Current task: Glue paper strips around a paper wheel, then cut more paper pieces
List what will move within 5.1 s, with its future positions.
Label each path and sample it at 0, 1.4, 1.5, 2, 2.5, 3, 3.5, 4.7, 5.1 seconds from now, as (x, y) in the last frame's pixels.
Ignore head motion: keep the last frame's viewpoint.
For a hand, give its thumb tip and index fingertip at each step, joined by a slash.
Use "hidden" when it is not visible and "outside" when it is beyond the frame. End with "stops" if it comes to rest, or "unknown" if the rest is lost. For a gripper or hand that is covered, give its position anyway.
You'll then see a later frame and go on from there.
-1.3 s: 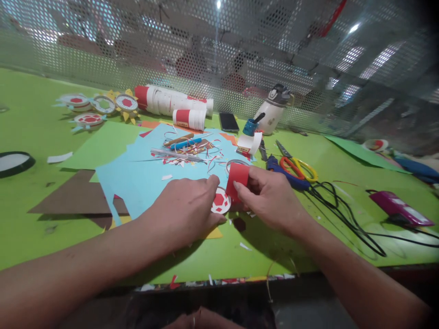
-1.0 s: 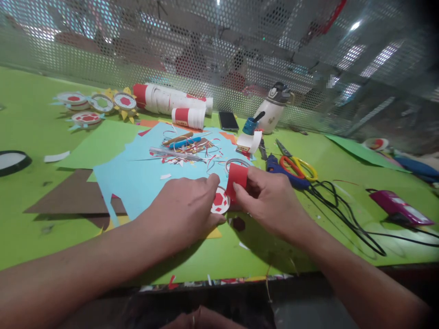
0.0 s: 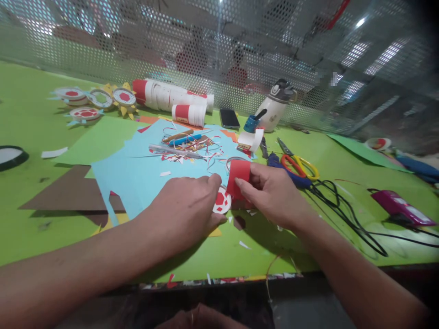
curved red paper strip: (239, 175) (238, 177) (241, 175) (238, 180) (239, 180) (246, 176) (241, 177) (249, 172) (247, 175)
right hand: (238, 182)/(233, 187) (235, 185)/(242, 201) (236, 184)/(243, 199) (235, 190)/(243, 205) (237, 190)/(247, 204) (242, 185)/(245, 201) (237, 187)/(244, 202) (243, 182)/(244, 194) (243, 185)/(244, 200)

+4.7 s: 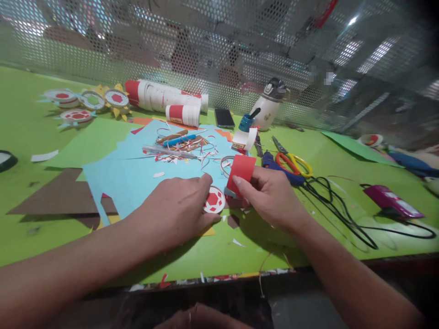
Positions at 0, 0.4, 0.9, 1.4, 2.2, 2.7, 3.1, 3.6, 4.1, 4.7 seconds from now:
white paper wheel with red pattern: (214, 199) (215, 199) (215, 201) (214, 198) (213, 197) (213, 197) (213, 197) (213, 197) (206, 177) (203, 185)
curved red paper strip: (241, 171) (239, 174) (233, 178) (242, 171) (234, 178) (232, 177) (235, 176) (244, 171) (243, 168) (249, 168)
left hand: (214, 211)/(204, 197) (213, 211)/(203, 198) (214, 212)/(202, 198) (215, 209)/(205, 203) (217, 210)/(202, 196) (218, 210)/(202, 194) (218, 210)/(202, 194) (218, 211)/(204, 193) (207, 189)/(206, 164) (211, 202)/(203, 175)
right hand: (236, 180)/(236, 192) (235, 184)/(237, 198) (230, 187)/(240, 202) (238, 180)/(244, 195) (230, 187)/(234, 203) (230, 187)/(238, 202) (232, 184)/(239, 200) (238, 179)/(241, 194) (237, 176)/(240, 190) (240, 176)/(239, 184)

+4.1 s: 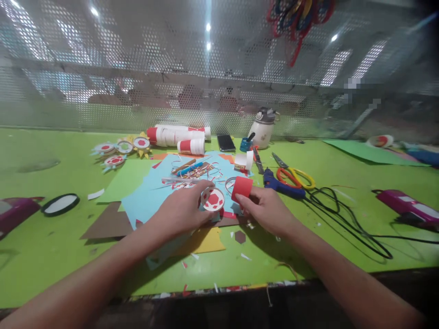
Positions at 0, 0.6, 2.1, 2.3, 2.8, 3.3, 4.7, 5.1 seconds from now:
white paper wheel with red pattern: (213, 199) (212, 206) (237, 207) (237, 207) (237, 207) (242, 193) (232, 207) (232, 205)
curved red paper strip: (242, 188) (247, 188) (279, 203) (274, 210) hidden hidden hidden hidden
left hand: (214, 209)/(213, 188) (219, 220)/(212, 197) (214, 210)/(211, 205) (222, 223)/(227, 217) (216, 204)/(216, 198) (195, 175)/(193, 180) (170, 188)/(172, 191) (169, 185)/(168, 193)
right hand: (238, 195)/(242, 208) (240, 195)/(241, 203) (278, 206)/(275, 186) (275, 206)/(272, 193) (251, 203)/(248, 199) (242, 198)/(240, 175) (242, 201)/(239, 194) (243, 203)/(239, 195)

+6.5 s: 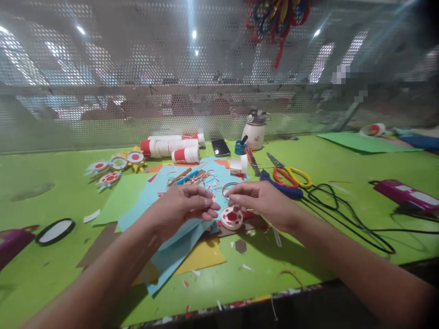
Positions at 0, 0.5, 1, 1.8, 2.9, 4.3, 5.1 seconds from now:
small red and white paper scrap: (215, 199) (220, 205) (222, 204) (222, 209) (228, 211) stops
left hand: (216, 203)/(214, 201) (222, 207)/(219, 207) (191, 197)/(187, 202) (224, 206)/(224, 225) (221, 213)/(227, 216) (230, 214)/(224, 223) (228, 212)/(225, 222)
right hand: (230, 199)/(227, 199) (220, 207)/(224, 212) (223, 205)/(227, 210) (231, 212)/(221, 214) (231, 209)/(234, 215) (230, 210)/(233, 219) (229, 211)/(233, 219)

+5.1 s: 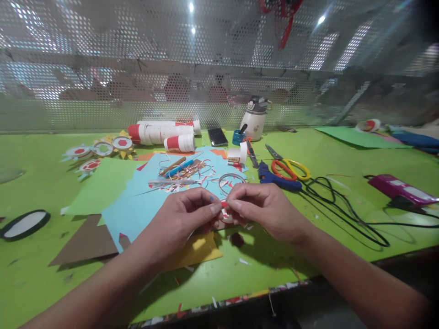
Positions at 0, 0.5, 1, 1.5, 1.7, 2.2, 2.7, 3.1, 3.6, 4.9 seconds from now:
small red and white paper scrap: (224, 205) (224, 205) (223, 206) (224, 207) (224, 205) (224, 205) (224, 209) (222, 208) (220, 215) (221, 204)
left hand: (226, 206)/(222, 216) (229, 208)/(222, 219) (229, 208)/(222, 220) (227, 207)/(223, 219) (226, 206)/(222, 215) (229, 206)/(222, 209) (229, 211)/(222, 217) (231, 216)/(221, 218) (226, 224)/(220, 222) (227, 206)/(221, 215)
right hand: (228, 204)/(232, 214) (229, 203)/(231, 213) (227, 205)/(231, 214) (226, 206)/(230, 215) (226, 206)/(229, 215) (226, 206)/(228, 215) (226, 206)/(227, 214) (224, 208)/(226, 214) (219, 215)/(225, 223) (251, 182)/(250, 193)

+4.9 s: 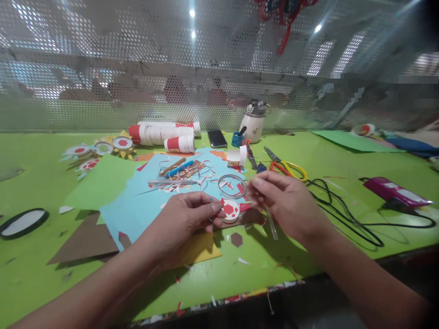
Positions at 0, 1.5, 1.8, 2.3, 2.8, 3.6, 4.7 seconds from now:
scissors with orange and yellow handles: (285, 167) (281, 162) (294, 158) (307, 161) (255, 212) (250, 215) (245, 216)
small red and white paper scrap: (222, 203) (206, 188) (208, 189) (197, 179) (181, 163) (183, 168) (183, 168)
left hand: (228, 204)/(222, 214) (213, 193)/(204, 194) (215, 193)/(204, 194) (204, 180)/(197, 186) (188, 165)/(187, 174) (191, 168)/(190, 174) (190, 168)/(188, 177)
right hand: (251, 181)/(250, 192) (279, 165)/(280, 162) (284, 158)/(285, 156) (290, 175)/(288, 162) (247, 226)/(238, 211) (247, 226)/(239, 222) (245, 227)/(227, 218)

